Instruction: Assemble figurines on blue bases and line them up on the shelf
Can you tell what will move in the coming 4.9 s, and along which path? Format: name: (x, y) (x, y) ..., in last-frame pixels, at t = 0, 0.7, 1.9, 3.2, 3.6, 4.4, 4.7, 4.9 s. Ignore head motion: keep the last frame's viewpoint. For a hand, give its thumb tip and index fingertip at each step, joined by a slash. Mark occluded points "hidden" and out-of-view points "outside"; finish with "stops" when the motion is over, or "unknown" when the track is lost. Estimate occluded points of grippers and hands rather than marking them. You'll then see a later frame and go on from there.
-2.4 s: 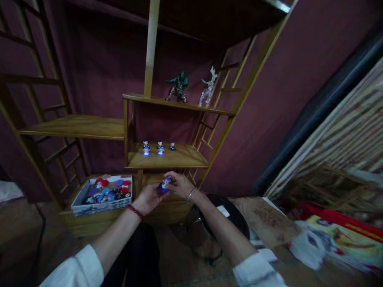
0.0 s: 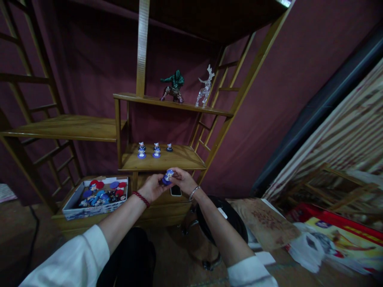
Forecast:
white figurine on blue base: (168, 176) (174, 166) (165, 164) (160, 167) (162, 173) (169, 179) (172, 178) (174, 177)
left hand: (165, 177)/(167, 173) (170, 171)/(173, 167) (163, 173)/(164, 167) (158, 174)/(159, 170) (161, 179)/(164, 175) (167, 183)/(167, 180) (172, 181)/(170, 179) (173, 180)/(172, 178)
right hand: (168, 180)/(167, 172) (175, 168)/(175, 162) (166, 167)/(165, 162) (161, 171)/(161, 163) (162, 177)/(162, 170) (169, 182)/(166, 175) (172, 181)/(169, 174) (173, 178)/(171, 171)

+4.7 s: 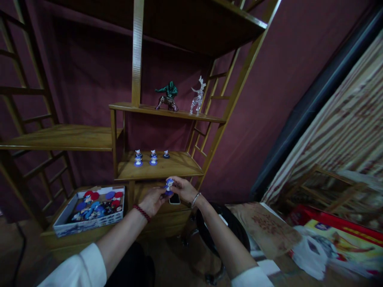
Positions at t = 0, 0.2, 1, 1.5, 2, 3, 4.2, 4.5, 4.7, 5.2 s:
white figurine on blue base: (169, 186) (172, 185) (174, 175) (172, 178) (171, 175) (174, 161) stops
left hand: (169, 189)/(168, 188) (171, 188)/(170, 186) (172, 182)/(173, 176) stops
right hand: (169, 189)/(167, 182) (171, 187)/(169, 179) (174, 179)/(173, 172) (172, 182)/(170, 176) (171, 179)/(170, 173) (172, 163)/(174, 158) stops

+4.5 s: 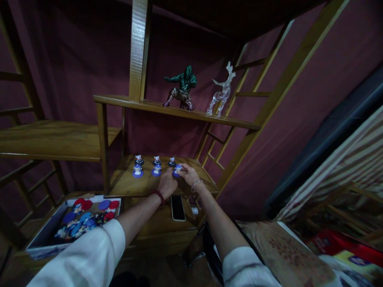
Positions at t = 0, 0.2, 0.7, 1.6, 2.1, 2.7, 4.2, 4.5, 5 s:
left hand: (174, 179)/(177, 170) (173, 183)/(181, 176) (179, 184)/(179, 180) stops

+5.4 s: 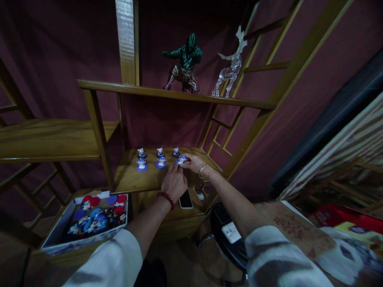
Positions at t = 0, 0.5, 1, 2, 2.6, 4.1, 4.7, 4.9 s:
right hand: (180, 166)/(178, 158) (181, 164)/(178, 158) (181, 164)/(178, 160) (185, 166)/(178, 156) (185, 161)/(176, 157) (188, 151)/(178, 156) (182, 164)/(179, 158) (181, 164)/(180, 162)

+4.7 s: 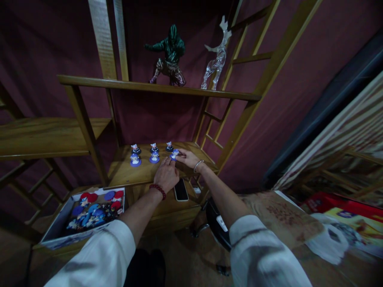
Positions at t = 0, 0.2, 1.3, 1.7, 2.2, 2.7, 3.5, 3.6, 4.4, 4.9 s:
left hand: (176, 168)/(175, 162) (176, 168)/(176, 162) (176, 168)/(176, 163) (176, 168)/(176, 163) (176, 168)/(176, 162) (176, 168)/(177, 163) (176, 169)/(176, 162) (176, 169)/(176, 162) (166, 189)/(174, 177) (155, 192)/(164, 183)
right hand: (174, 157)/(172, 152) (174, 157)/(173, 155) (174, 157)/(174, 154) (175, 161)/(174, 151) (175, 160)/(174, 151) (175, 160)/(174, 151) (176, 160)/(175, 152) (176, 160)/(175, 151) (180, 166)/(179, 159) (178, 166)/(176, 161)

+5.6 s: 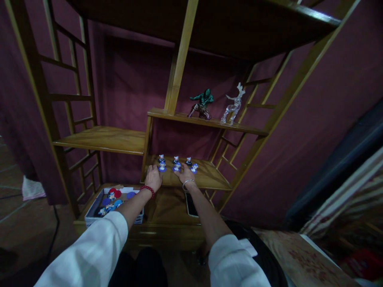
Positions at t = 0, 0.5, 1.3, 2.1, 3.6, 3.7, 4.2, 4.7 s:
right hand: (176, 171)/(180, 164) (177, 168)/(183, 161) (161, 161)/(157, 154) (164, 162)/(160, 159) (175, 172)/(176, 159) (175, 173)/(176, 159) (175, 172)/(176, 160) (171, 171)/(174, 161)

